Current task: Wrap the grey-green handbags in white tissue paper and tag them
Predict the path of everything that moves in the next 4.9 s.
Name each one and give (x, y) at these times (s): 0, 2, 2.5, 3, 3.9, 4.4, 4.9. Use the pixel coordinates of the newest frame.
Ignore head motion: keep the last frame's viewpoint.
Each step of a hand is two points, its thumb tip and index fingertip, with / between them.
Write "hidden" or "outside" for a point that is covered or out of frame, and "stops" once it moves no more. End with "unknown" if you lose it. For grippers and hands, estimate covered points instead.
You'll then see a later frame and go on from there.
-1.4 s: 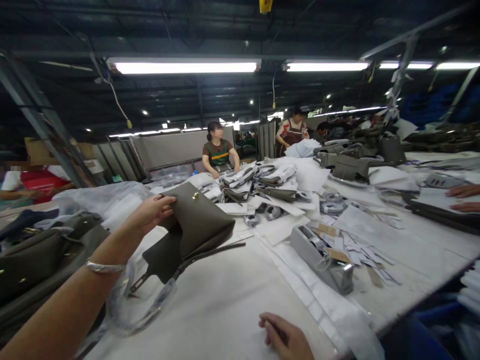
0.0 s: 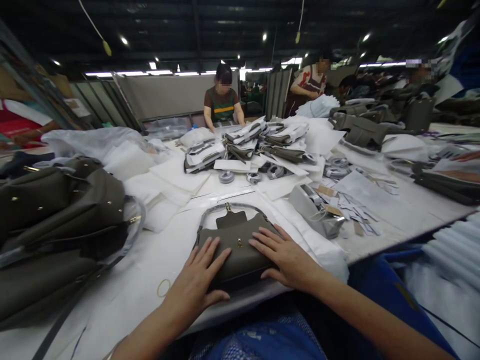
grey-green handbag: (239, 252) (230, 235) (230, 235) (248, 260) (234, 253) (234, 255) (232, 249)
white tissue paper sheet: hidden (177, 176) (180, 176) (221, 226) (227, 255) (230, 254) (232, 240)
right hand: (266, 272)/(251, 241) (187, 191)/(188, 187) (197, 176)/(195, 176) (264, 230)/(251, 233) (252, 268)/(241, 245) (255, 269)/(242, 249) (256, 269)/(244, 248)

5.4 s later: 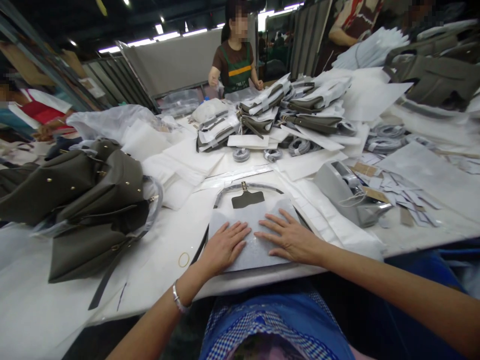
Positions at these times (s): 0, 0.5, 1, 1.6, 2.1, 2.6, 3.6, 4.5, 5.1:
grey-green handbag: (250, 235) (252, 231) (254, 233) (255, 233) (255, 234) (256, 237) (254, 231) (256, 238) (259, 243)
white tissue paper sheet: (251, 238) (250, 234) (251, 235) (252, 235) (252, 235) (254, 231) (250, 222) (252, 228) (260, 237)
left hand: (245, 243)/(252, 229) (244, 252)/(254, 240) (247, 259)/(254, 241) (247, 261)/(253, 243) (247, 261)/(254, 241) (244, 258)/(251, 241) (241, 218)/(237, 215) (244, 218)/(240, 217) (254, 255)/(258, 228)
right hand: (270, 254)/(256, 234) (267, 250)/(256, 234) (269, 249)/(257, 239) (269, 250)/(256, 243) (271, 251)/(255, 239) (273, 249)/(256, 234) (261, 217)/(262, 214) (260, 218)/(270, 219) (262, 219)/(268, 215)

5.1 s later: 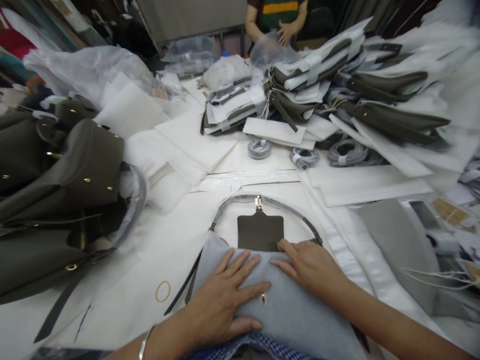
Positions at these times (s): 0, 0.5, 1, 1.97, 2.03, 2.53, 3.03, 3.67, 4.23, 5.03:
grey-green handbag: (264, 285) (268, 292) (261, 300) (259, 299) (259, 300) (266, 306) (263, 311) (258, 313) (257, 302) (260, 316)
white tissue paper sheet: (270, 298) (275, 302) (260, 317) (242, 316) (242, 313) (276, 319) (272, 323) (262, 329) (240, 315) (267, 325)
folded white foam pad: (375, 189) (375, 189) (375, 189) (375, 189) (375, 189) (374, 197) (350, 237) outside outside (235, 329)
left hand: (258, 335)/(271, 285) (260, 333)/(271, 289) (258, 340)/(266, 300) (251, 359)/outside (251, 357)/(276, 359) (248, 355)/(274, 354) outside/(272, 356) outside/(271, 355) outside/(274, 359) outside/(271, 356)
right hand: (275, 261)/(284, 254) (261, 213)/(259, 198) (277, 304)/(258, 305) (259, 304)/(256, 297) (262, 301)/(259, 292) (392, 176)/(403, 164) unknown

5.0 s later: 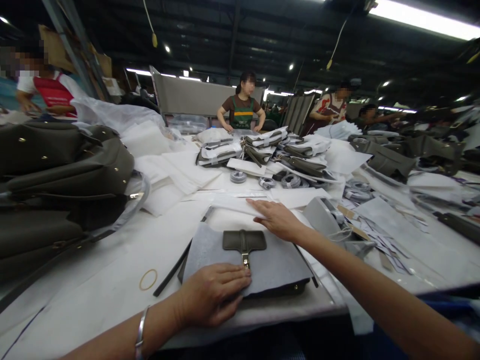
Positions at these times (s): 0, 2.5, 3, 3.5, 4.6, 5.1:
white tissue paper sheet: (251, 263) hidden hidden (211, 253) (207, 255) (201, 257)
folded white foam pad: (239, 205) hidden hidden (288, 283) (275, 269) (267, 270)
white foam tube: hidden outside outside outside (297, 299) (283, 314)

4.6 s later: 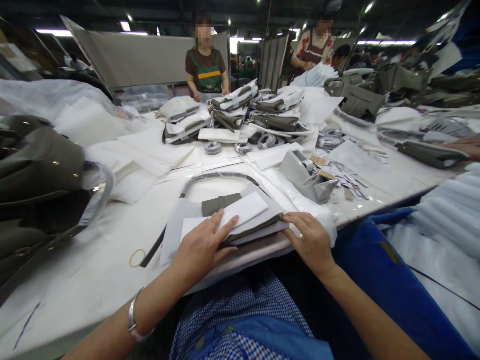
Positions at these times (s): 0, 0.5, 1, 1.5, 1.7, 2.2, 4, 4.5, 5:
grey-green handbag: (227, 218) (223, 219) (224, 223) (224, 222) (223, 223) (221, 221) (213, 217) (214, 219) (211, 225)
white tissue paper sheet: (184, 225) (179, 229) (178, 236) (178, 236) (174, 238) (172, 240) (163, 239) (169, 241) (163, 249)
folded white foam pad: (227, 218) (223, 221) (224, 223) (223, 221) (221, 222) (214, 221) (208, 214) (214, 219) (211, 228)
white foam tube: (251, 237) (242, 252) (254, 261) (252, 261) (253, 271) (260, 276) (168, 271) stops
narrow white tissue strip: hidden hidden hidden hidden hidden hidden hidden (256, 268) (243, 198)
left hand: (232, 247)/(236, 219) (229, 243)/(238, 221) (242, 238)/(250, 220) (241, 239)/(254, 221) (237, 240)/(253, 222) (232, 238)/(244, 219) (224, 230)/(238, 214) (232, 235)/(244, 220) (234, 246)/(244, 229)
right hand: (286, 226)/(283, 219) (260, 231)/(244, 221) (268, 235)/(255, 225) (275, 230)/(274, 226) (275, 228)/(271, 224) (276, 221)/(270, 218) unknown

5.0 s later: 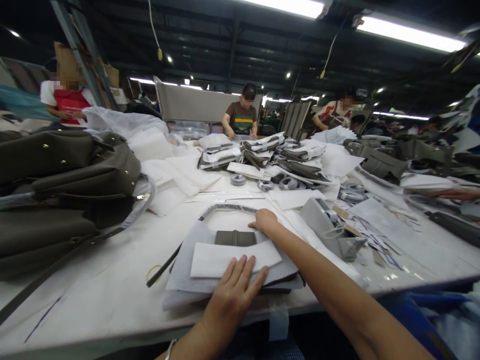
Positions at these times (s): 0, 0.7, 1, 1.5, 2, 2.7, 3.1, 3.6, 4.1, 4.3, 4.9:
narrow white tissue strip: (263, 235) (259, 223) (258, 220) (271, 241) (277, 287) (279, 281) (280, 286) (279, 285) (282, 296) (281, 298) (282, 302)
left hand: (254, 286)/(268, 269) (254, 285)/(267, 269) (254, 286)/(267, 269) (252, 283)/(267, 268) (250, 282)/(265, 265) (270, 293)/(278, 274) (269, 290)/(276, 271) (260, 289)/(276, 273) (257, 288)/(277, 272) (256, 287)/(277, 272) (281, 290)/(280, 269)
right hand: (250, 220)/(254, 217) (254, 220)/(257, 215) (255, 213)/(257, 199) (278, 237)/(270, 236) (295, 290)/(275, 282) (275, 257)/(266, 250) (256, 243)/(255, 242) (286, 288)/(273, 261) (301, 297)/(287, 293) (302, 306)/(289, 301) (296, 297)/(285, 294)

